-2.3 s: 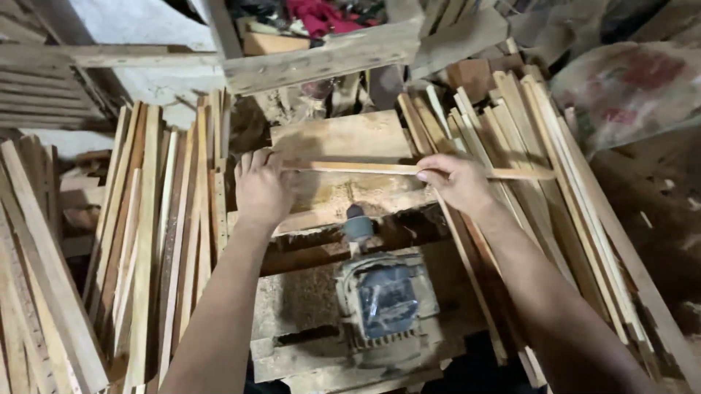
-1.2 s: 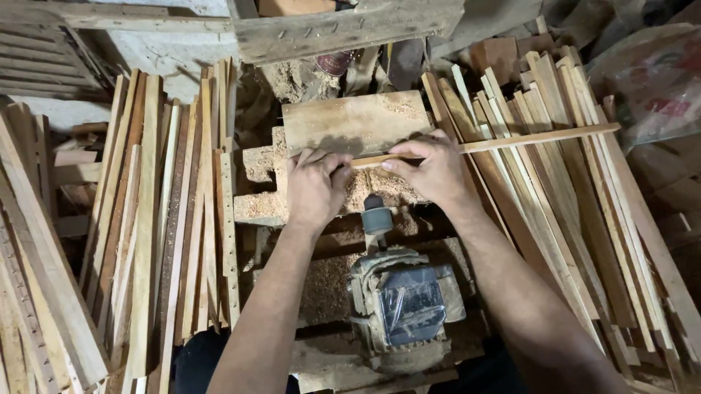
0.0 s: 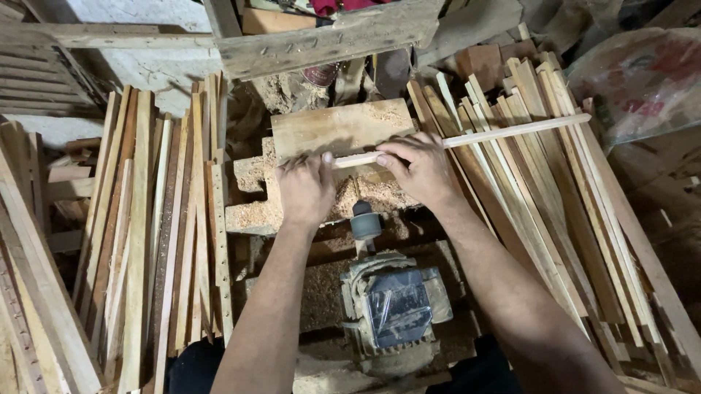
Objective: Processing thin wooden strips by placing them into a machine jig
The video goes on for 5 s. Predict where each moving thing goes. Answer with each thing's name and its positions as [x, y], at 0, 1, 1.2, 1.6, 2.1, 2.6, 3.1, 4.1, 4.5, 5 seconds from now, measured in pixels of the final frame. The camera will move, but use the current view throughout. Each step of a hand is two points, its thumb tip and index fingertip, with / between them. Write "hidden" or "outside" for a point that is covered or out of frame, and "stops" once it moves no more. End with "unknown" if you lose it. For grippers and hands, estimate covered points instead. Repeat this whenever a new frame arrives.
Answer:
orange-brown wooden strip: [432, 146] [440, 152] [440, 152] [449, 153] [451, 153] [449, 157] [441, 155] [432, 154] stops
left hand: [331, 158]/[326, 173] [335, 179]/[333, 169] [338, 180]/[338, 174] [342, 178]/[342, 170] [344, 180]/[345, 174] [343, 180]/[347, 174] [340, 180]/[340, 172] [330, 182]/[329, 172] [335, 181]/[335, 173] [335, 184]/[335, 176]
right hand: [381, 159]/[380, 152] [375, 171]/[381, 159] [370, 173]/[380, 155] [375, 174]/[383, 160] [380, 176]/[389, 164] [379, 179]/[387, 167] [371, 175]/[382, 163] [376, 174]/[384, 159] [372, 174]/[381, 163] [370, 175]/[380, 163]

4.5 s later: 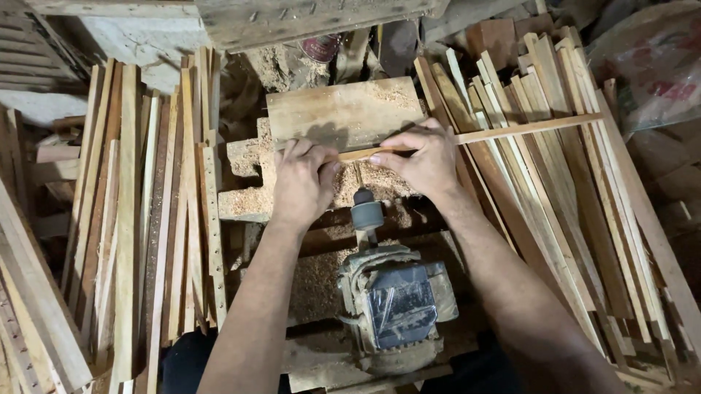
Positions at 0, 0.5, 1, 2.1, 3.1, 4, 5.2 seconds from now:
orange-brown wooden strip: [438, 141] [436, 143] [425, 139] [390, 150] [383, 153] [369, 153] [352, 153]
left hand: [336, 167]/[336, 158] [336, 170]/[336, 162] [319, 167]/[318, 158] [326, 167]/[325, 158] [336, 164]/[335, 157] [340, 168]/[335, 160] [325, 165]/[326, 158]

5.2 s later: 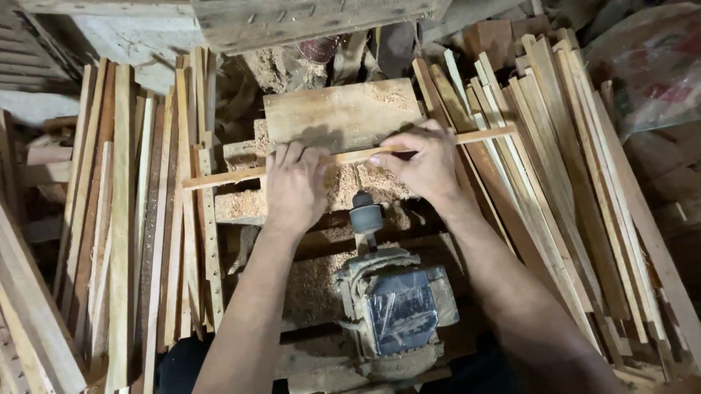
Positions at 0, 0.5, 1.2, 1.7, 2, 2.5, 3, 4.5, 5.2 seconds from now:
orange-brown wooden strip: [350, 156] [348, 160] [331, 160] [329, 165] [322, 162] [315, 167] [309, 166] [246, 174] [222, 180]
left hand: [323, 168]/[324, 161] [330, 171]/[329, 164] [332, 169]/[330, 159] [331, 171]/[330, 165] [322, 163]/[324, 160] [326, 172]/[325, 166] [324, 171]/[322, 165] [322, 168]/[320, 160] [337, 166]/[336, 160]

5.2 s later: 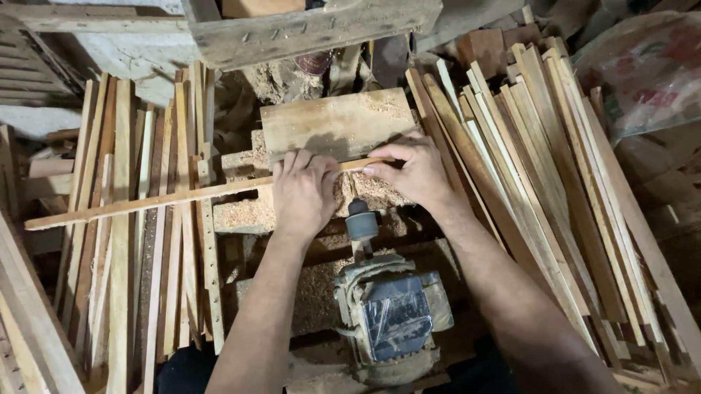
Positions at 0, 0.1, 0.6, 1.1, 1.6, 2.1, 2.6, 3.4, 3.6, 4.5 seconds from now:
orange-brown wooden strip: [221, 189] [220, 191] [216, 194] [209, 190] [204, 193] [192, 200] [192, 198] [209, 191] [187, 227] outside
left hand: [334, 173]/[333, 168] [333, 174]/[332, 169] [333, 177]/[333, 173] [332, 173]/[334, 164] [333, 175]/[333, 169] [327, 177]/[323, 168] [333, 175]/[333, 168] [304, 180]/[297, 169] [204, 227]/[198, 218] outside
right hand: [367, 172]/[371, 160] [366, 170]/[371, 157] [367, 172]/[372, 161] [367, 169]/[369, 157] [365, 173]/[368, 160] [365, 169]/[367, 156] [360, 171]/[360, 160] [367, 165]/[366, 152] [364, 152]/[365, 128] [4, 332]/[5, 320]

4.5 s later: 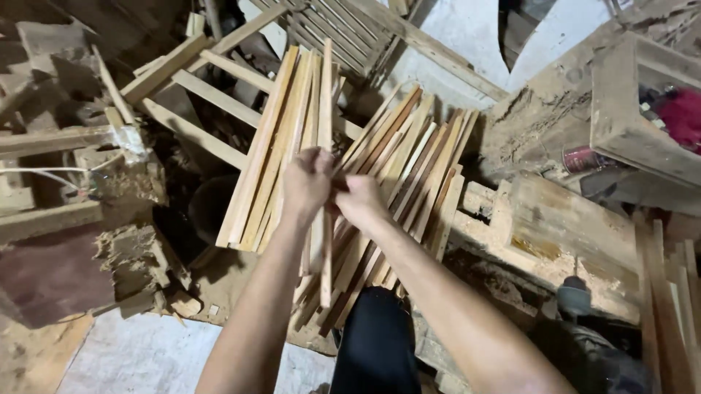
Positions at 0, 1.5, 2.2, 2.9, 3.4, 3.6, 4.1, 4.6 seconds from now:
pale white wooden strip: hidden outside outside outside outside [691, 302] [668, 290] [679, 290]
left hand: [338, 155]/[332, 153] outside outside/[694, 382] outside [600, 241]/[599, 227] [571, 235]/[565, 224] [542, 238]/[550, 230] [546, 239]/[548, 236]
right hand: [325, 202]/[323, 195] outside [690, 366]/[678, 372] outside [656, 285]/[645, 279] [630, 289]/[635, 277] [607, 273]/[618, 267] [604, 267]/[614, 261]

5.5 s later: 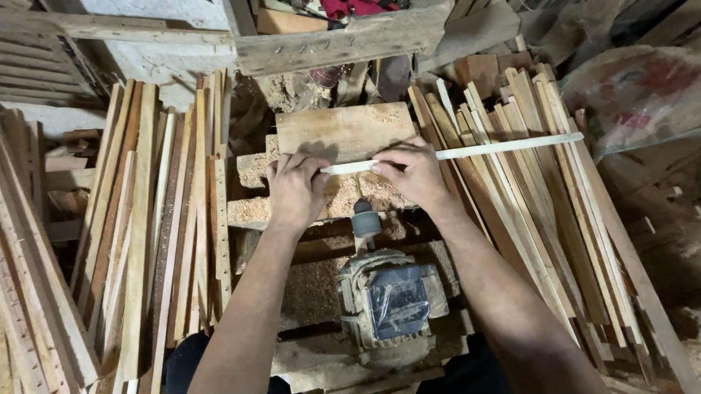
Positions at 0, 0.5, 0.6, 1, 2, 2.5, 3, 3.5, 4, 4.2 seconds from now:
pale white wooden strip: [436, 155] [440, 154] [440, 154] [447, 154] [455, 158] [454, 159] [450, 159] [448, 161] [446, 164] [440, 159]
left hand: [326, 178]/[326, 169] [335, 178]/[335, 169] [336, 178]/[336, 169] [344, 179]/[343, 168] [344, 180]/[343, 172] [344, 182]/[342, 175] [345, 179]/[341, 168] [341, 181]/[339, 173] [338, 182]/[339, 174] [328, 180]/[328, 171]

